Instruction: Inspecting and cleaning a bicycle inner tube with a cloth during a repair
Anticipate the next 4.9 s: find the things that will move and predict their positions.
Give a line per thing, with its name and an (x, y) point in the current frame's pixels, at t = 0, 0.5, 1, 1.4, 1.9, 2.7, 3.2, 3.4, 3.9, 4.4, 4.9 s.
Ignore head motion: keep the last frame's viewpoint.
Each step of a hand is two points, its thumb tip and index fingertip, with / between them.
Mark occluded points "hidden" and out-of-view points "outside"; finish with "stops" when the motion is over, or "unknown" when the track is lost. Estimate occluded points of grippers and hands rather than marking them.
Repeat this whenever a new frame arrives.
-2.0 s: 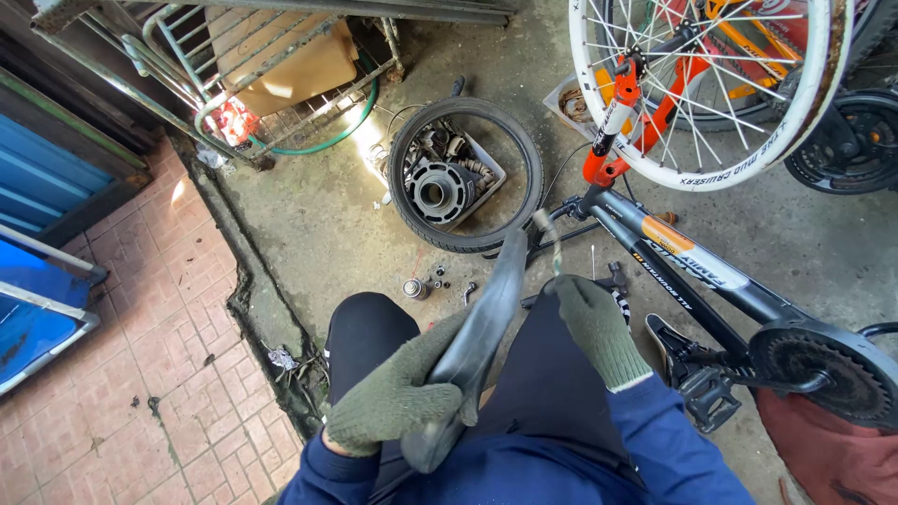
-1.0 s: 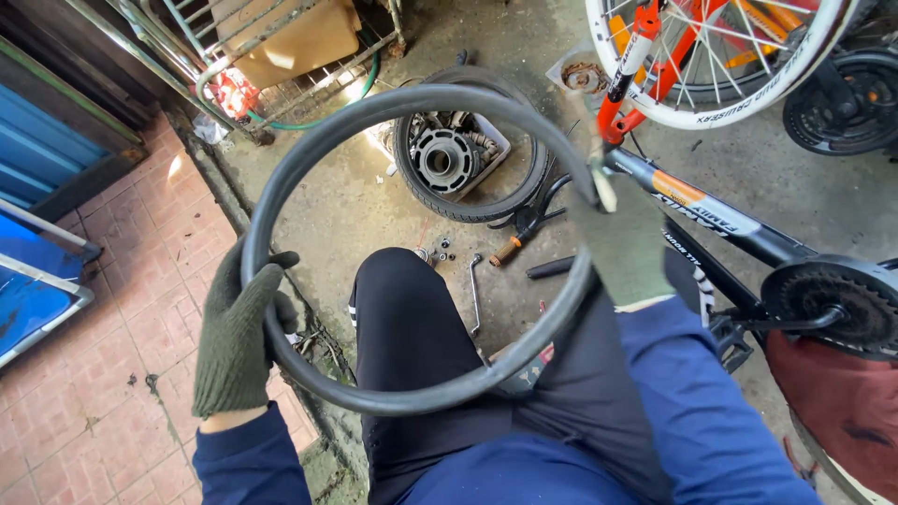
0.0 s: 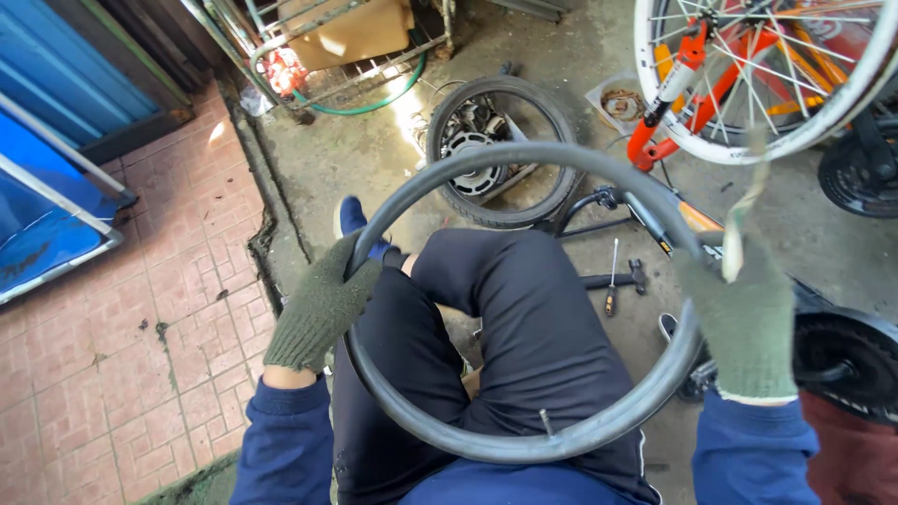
black rubber inner tube: (522, 302) (484, 327) (493, 327) (491, 327) (492, 325) (482, 326) (478, 337) (480, 341) (481, 341) (473, 351) (463, 354)
old toothbrush: (745, 208) (603, 232) (414, 276) (417, 287) (430, 263) (423, 274) (447, 260) (424, 279) (425, 280) (444, 277) (446, 270)
left hand: (371, 273)/(367, 245) (373, 311)/(356, 274) (391, 317)/(371, 281) (381, 324)/(362, 283) (389, 294)/(369, 272) (389, 280)/(374, 247) (381, 300)/(376, 271) (377, 322)/(369, 299) (402, 284)/(388, 256) (376, 304)/(366, 262) (359, 289)/(354, 274)
right hand: (687, 265)/(707, 251) (620, 275)/(636, 276) (439, 310)/(443, 293) (449, 320)/(463, 293) (453, 291)/(467, 299) (443, 308)/(454, 291) (463, 301)/(476, 285) (444, 313)/(456, 311) (440, 318)/(452, 314) (454, 321)/(468, 301) (460, 302)/(488, 295)

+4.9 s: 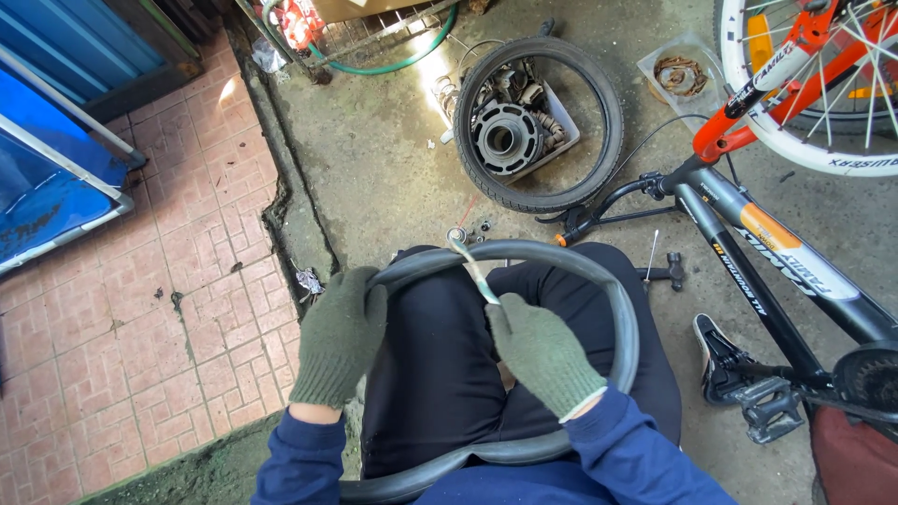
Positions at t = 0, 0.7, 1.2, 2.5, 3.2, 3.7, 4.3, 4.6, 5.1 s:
black rubber inner tube: (491, 368) (471, 359) stops
old toothbrush: (474, 271) (437, 287) (459, 277) (471, 263) (469, 262) (457, 270) (469, 265) (436, 285) (441, 282)
left hand: (381, 292)/(376, 275) (419, 284)/(408, 256) (419, 288)/(405, 260) (423, 286)/(403, 252) stops
right hand: (489, 308)/(518, 300) (454, 334)/(467, 321) (476, 318)/(490, 317) (482, 309)/(496, 299) (484, 299)/(499, 306) (466, 320)/(483, 316) (482, 302)/(496, 321) (453, 324)/(470, 317) (461, 323)/(476, 313)

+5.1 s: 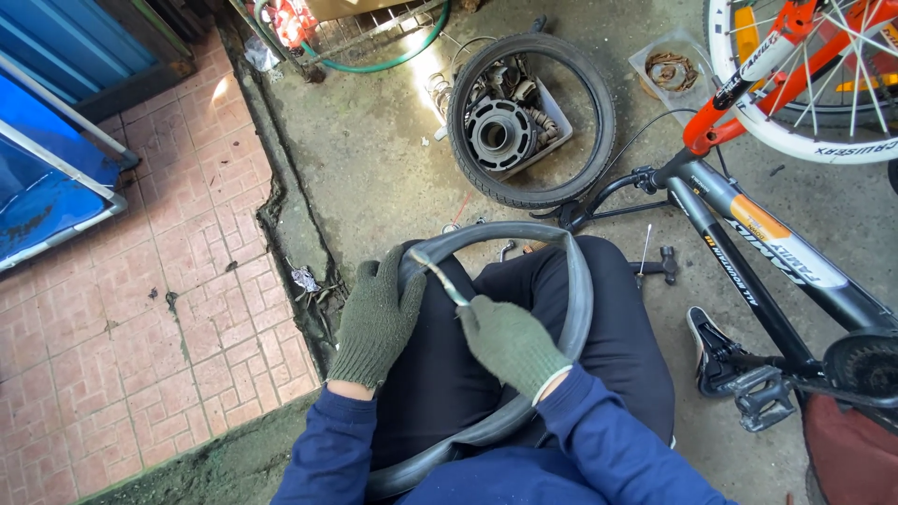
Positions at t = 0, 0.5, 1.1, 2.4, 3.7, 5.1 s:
black rubber inner tube: (473, 355) (442, 355) (446, 356) (439, 361) (431, 372) (440, 363)
old toothbrush: (441, 278) (460, 266) (462, 256) (442, 266) (443, 277) (549, 257)
left hand: (421, 276)/(398, 248) (398, 298)/(389, 269) (412, 269)/(395, 246) (422, 273)/(400, 245) (376, 324)/(371, 287) (440, 280)/(420, 250)
right hand: (460, 317)/(475, 308) (470, 301)/(490, 286) (475, 291)/(490, 283) (466, 299)/(478, 308) (463, 314)/(471, 306) (520, 294)/(558, 276)

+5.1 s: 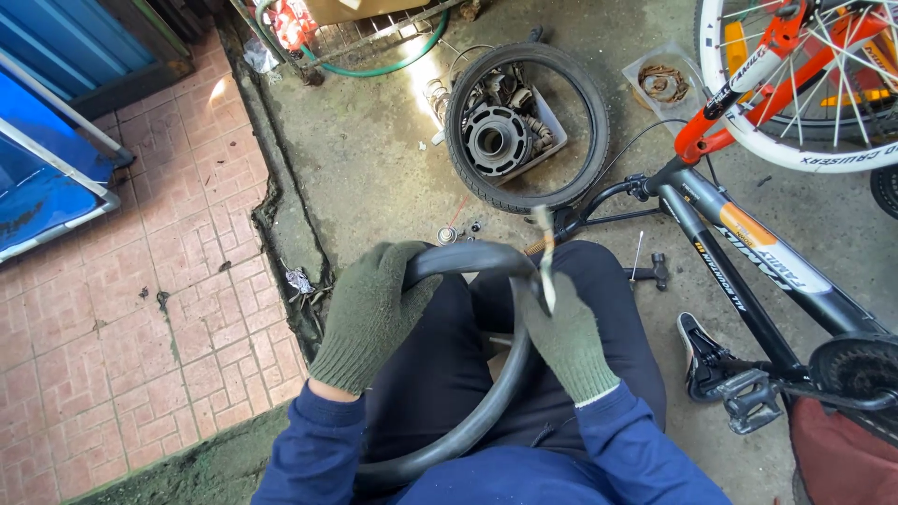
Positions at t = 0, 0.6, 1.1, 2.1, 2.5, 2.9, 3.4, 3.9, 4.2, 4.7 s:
black rubber inner tube: (438, 362) (481, 248) (653, 257) (521, 333) (516, 333) (516, 331) (514, 330) (513, 332) (503, 335) (511, 339)
old toothbrush: (546, 260) (706, 160) (603, 217) (462, 295) (441, 311) (435, 313) (452, 288) (429, 322) (451, 297) (441, 301)
left hand: (440, 279)/(421, 250) (384, 96)/(376, 60) (466, 208)/(474, 223) (423, 327)/(426, 291) (401, 319)/(400, 298) (399, 315)/(400, 287) (392, 317)/(397, 298) (387, 324)/(390, 301) (362, 355)/(361, 317) (411, 314)/(396, 286)
right hand: (518, 295)/(554, 278) (626, 231)/(643, 208) unknown

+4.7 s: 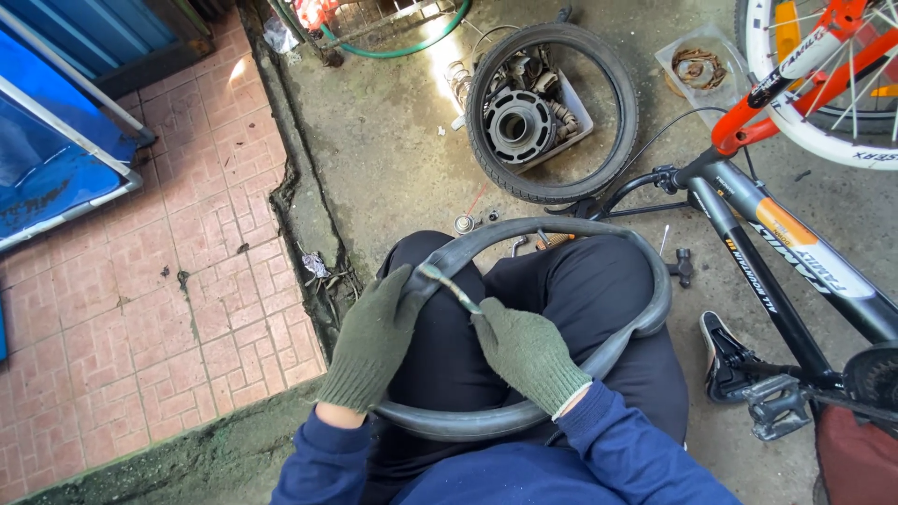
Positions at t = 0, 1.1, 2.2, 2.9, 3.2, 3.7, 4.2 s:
black rubber inner tube: (522, 328) (509, 329) (500, 336) (498, 334) (487, 329) stops
old toothbrush: (450, 288) (439, 300) (443, 299) (479, 271) (447, 290) (472, 272) (436, 309)
left hand: (420, 301)/(405, 271) (411, 305)/(406, 280) (391, 329)/(383, 301) (398, 288)/(398, 274) (387, 309)/(381, 290) (401, 321)/(398, 305) (398, 330)/(392, 315)

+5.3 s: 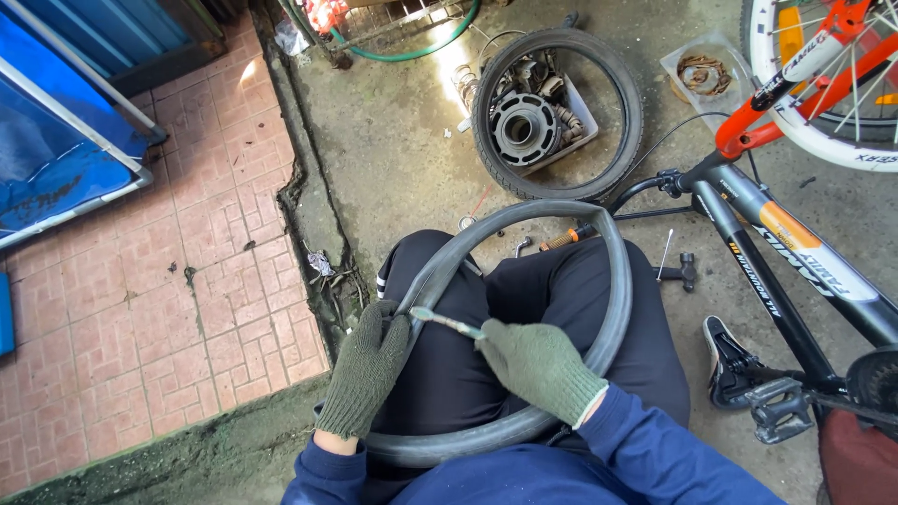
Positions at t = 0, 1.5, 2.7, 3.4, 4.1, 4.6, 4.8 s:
old toothbrush: (448, 323) (441, 312) (458, 299) (437, 321) (427, 334) (459, 283) (449, 299)
left hand: (403, 324)/(397, 311) (384, 314)/(398, 300) (389, 321)/(401, 301) (376, 312)/(394, 302) (388, 302)/(403, 271) (385, 305)/(388, 284) (395, 294)/(405, 282)
right hand: (485, 340)/(498, 339) (472, 339)/(484, 331) (489, 333)/(501, 332) (471, 354)/(483, 346) (467, 351)/(470, 340) (490, 319)/(497, 318) (482, 331)/(486, 327)

